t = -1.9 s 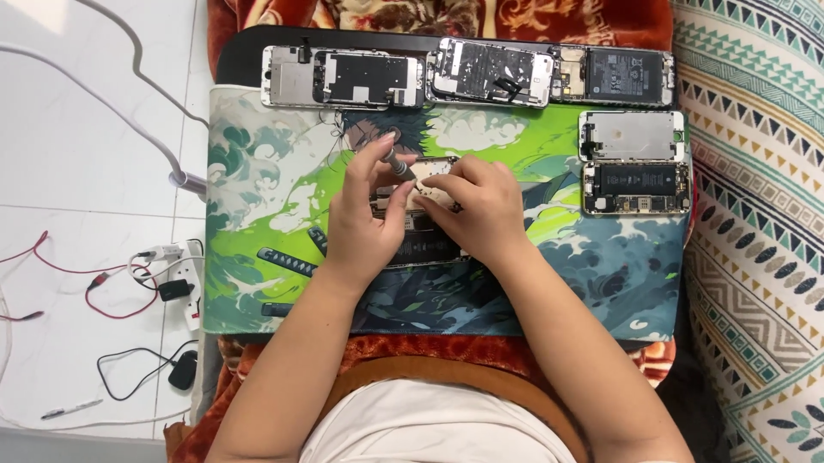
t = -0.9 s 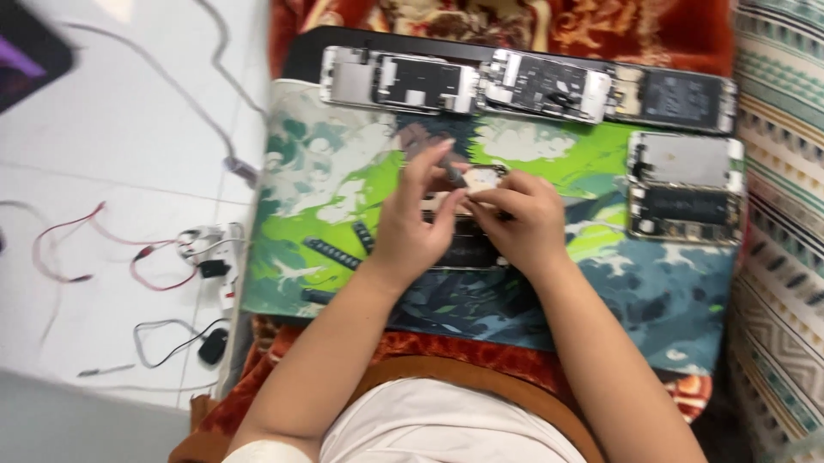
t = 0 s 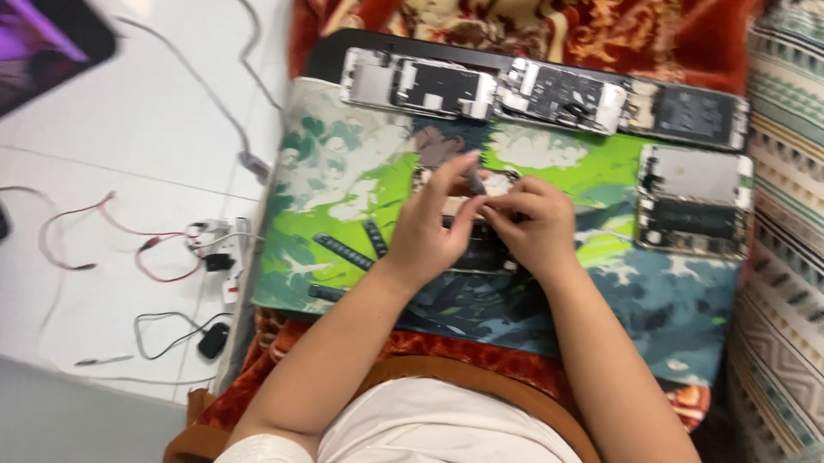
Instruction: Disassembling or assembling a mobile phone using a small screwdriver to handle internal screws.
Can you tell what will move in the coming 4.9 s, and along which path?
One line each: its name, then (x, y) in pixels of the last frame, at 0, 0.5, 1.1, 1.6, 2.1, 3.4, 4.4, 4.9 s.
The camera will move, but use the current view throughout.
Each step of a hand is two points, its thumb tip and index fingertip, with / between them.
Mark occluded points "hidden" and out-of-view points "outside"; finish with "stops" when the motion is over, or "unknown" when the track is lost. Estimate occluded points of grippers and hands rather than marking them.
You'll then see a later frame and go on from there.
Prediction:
small grey precision screwdriver: (474, 181) (470, 181) (471, 183) (468, 183) (472, 182) (451, 179) (511, 254) (512, 255)
left hand: (479, 198)/(472, 152) (476, 200)/(466, 154) (477, 202)/(466, 157) (475, 200)/(462, 154) (482, 201)/(467, 154) (462, 192)/(422, 149) (512, 263)/(521, 236) (514, 267)/(526, 239)
right hand: (484, 207)/(487, 201) (482, 209)/(487, 203) (486, 210)/(486, 206) (487, 209)/(487, 207) (489, 207)/(491, 205) (567, 257)/(563, 256) (495, 284)/(526, 251) (496, 285)/(524, 253)

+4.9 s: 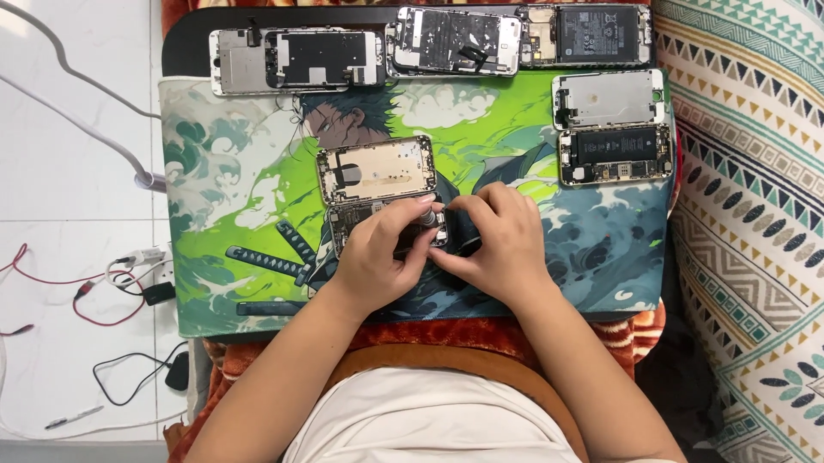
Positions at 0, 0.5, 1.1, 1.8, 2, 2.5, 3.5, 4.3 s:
small grey precision screwdriver: (427, 216) hidden hidden hidden (435, 192) (364, 155) (408, 192) (423, 209)
left hand: (436, 227)/(435, 196) (444, 237)/(454, 214) (457, 234)/(464, 239) (463, 231)/(474, 211) (433, 212)/(433, 191) (379, 169)/(346, 132) (424, 213)/(386, 166) (431, 224)/(412, 185)
right hand: (431, 247)/(452, 206) (433, 246)/(453, 205) (442, 241)/(454, 202) (463, 218)/(456, 200) (445, 232)/(462, 196) (429, 242)/(451, 201) (444, 225)/(444, 213) (449, 223)/(447, 223)

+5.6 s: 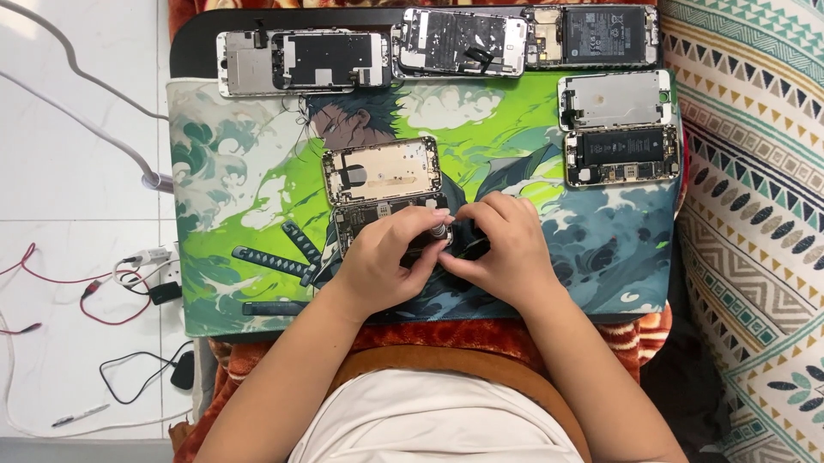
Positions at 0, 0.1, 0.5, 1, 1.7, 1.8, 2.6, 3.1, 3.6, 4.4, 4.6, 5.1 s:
small grey precision screwdriver: (439, 230) (441, 233) hidden hidden (354, 168) (348, 165) (373, 159) (372, 162) (359, 164) (345, 157) (363, 154) (361, 154)
left hand: (445, 238)/(449, 212) (444, 239)/(450, 213) (473, 260)/(473, 265) (451, 253)/(468, 262) (377, 182)/(318, 140) (369, 179)/(305, 137) (382, 172)/(358, 135) (383, 174)/(357, 138) (376, 175)/(333, 141) (365, 168)/(317, 133) (378, 168)/(341, 130) (377, 168)/(338, 130)
right hand: (440, 252)/(456, 217) (439, 252)/(457, 216) (444, 247)/(457, 215) (446, 244)/(461, 213) (440, 240)/(460, 214) (438, 241)/(460, 214) (432, 247)/(452, 218) (432, 247)/(451, 216) (411, 194)/(410, 175) (442, 158)/(440, 154) (426, 171)/(427, 162) (415, 182)/(411, 173)

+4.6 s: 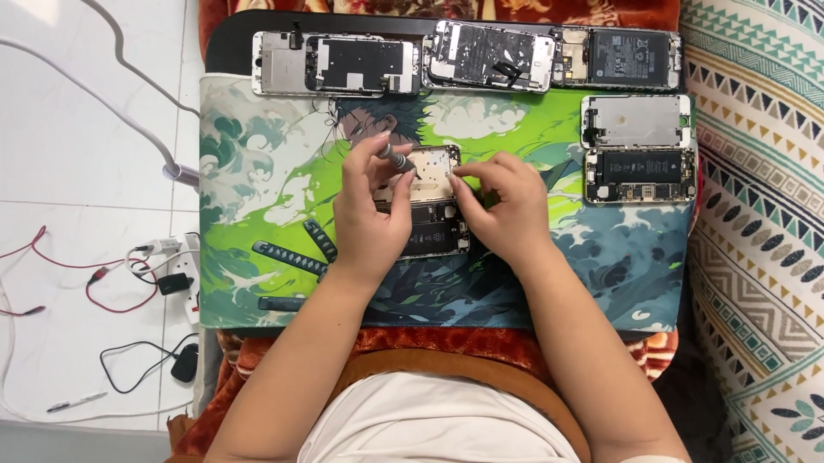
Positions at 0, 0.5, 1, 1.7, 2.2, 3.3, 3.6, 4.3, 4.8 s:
small grey precision screwdriver: (399, 161) (397, 160) (410, 170) hidden hidden (412, 190) (418, 194) (433, 203) (434, 206)
left hand: (410, 175)/(382, 136) (409, 175)/(379, 136) (421, 184)/(395, 144) (434, 195)/(437, 172) (436, 199)/(444, 179) (424, 203)/(409, 165) (429, 206)/(416, 168) (442, 214)/(439, 181) (442, 214)/(441, 183)
right hand: (453, 181)/(455, 172) (442, 191)/(440, 182) (440, 188)/(441, 185) (445, 189)/(447, 193) (449, 193)/(449, 200) (471, 182)/(472, 187) (470, 192)/(478, 199) (466, 203)/(483, 210) (465, 204)/(482, 210)

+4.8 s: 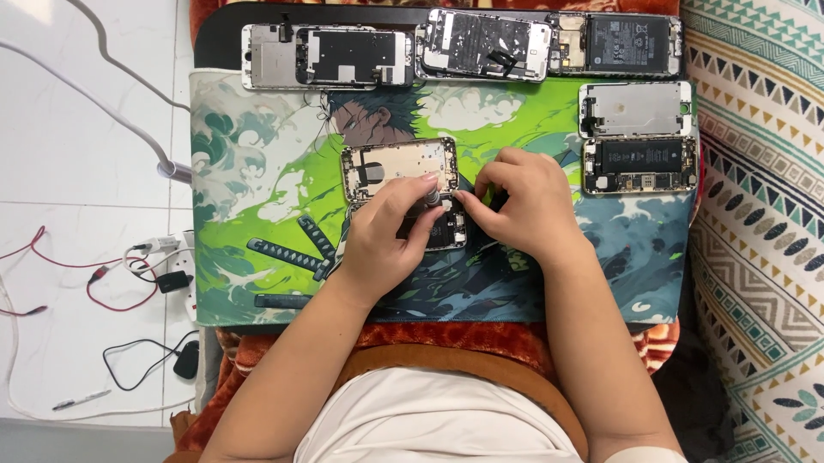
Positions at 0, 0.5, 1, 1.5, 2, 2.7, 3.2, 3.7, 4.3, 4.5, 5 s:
small grey precision screwdriver: (431, 197) hidden hidden hidden hidden hidden (382, 159) (393, 158) (404, 166) (421, 180) (424, 183)
left hand: (440, 206)/(438, 173) (446, 209)/(457, 190) (467, 224)/(465, 222) (470, 213)/(469, 211) (456, 218)/(469, 226) (454, 208)/(459, 199) (390, 173)/(367, 133) (404, 172)/(380, 136) (417, 177)/(385, 144) (436, 191)/(402, 165) (441, 192)/(421, 165)
right hand: (464, 194)/(481, 200) (464, 193)/(482, 201) (464, 198)/(482, 202) (459, 207)/(483, 203) (458, 203)/(485, 202) (458, 203)/(482, 202) (453, 208)/(479, 204) (454, 201)/(479, 204) (453, 188)/(458, 179) (450, 187)/(449, 181) (453, 183)/(450, 184)

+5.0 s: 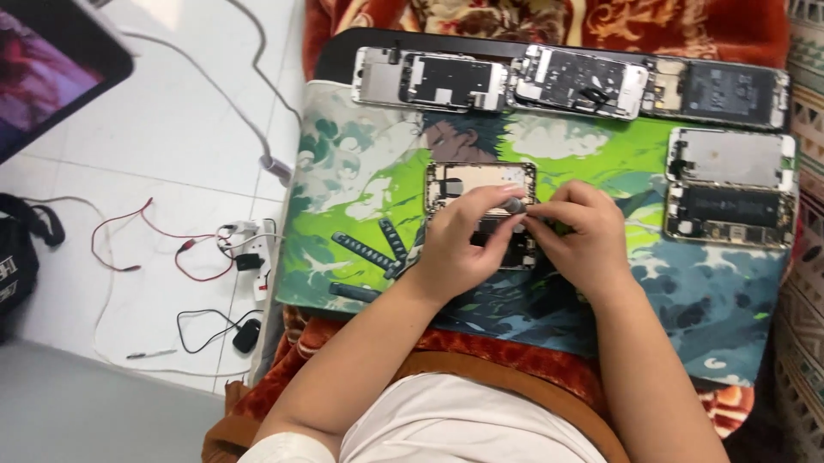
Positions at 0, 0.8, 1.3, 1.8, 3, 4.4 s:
small grey precision screwdriver: (512, 205) (485, 196) (490, 195) (492, 202) (506, 215) (505, 210)
left hand: (525, 215)/(515, 187) (491, 209)/(483, 170) (495, 213)/(492, 175) (498, 215)/(491, 182) (510, 225)/(500, 194) (524, 210)/(514, 206)
right hand: (530, 211)/(527, 211) (521, 253)/(550, 228) (519, 276)/(544, 231) (521, 243)/(535, 221) (519, 232)/(519, 227) (519, 275)/(549, 235)

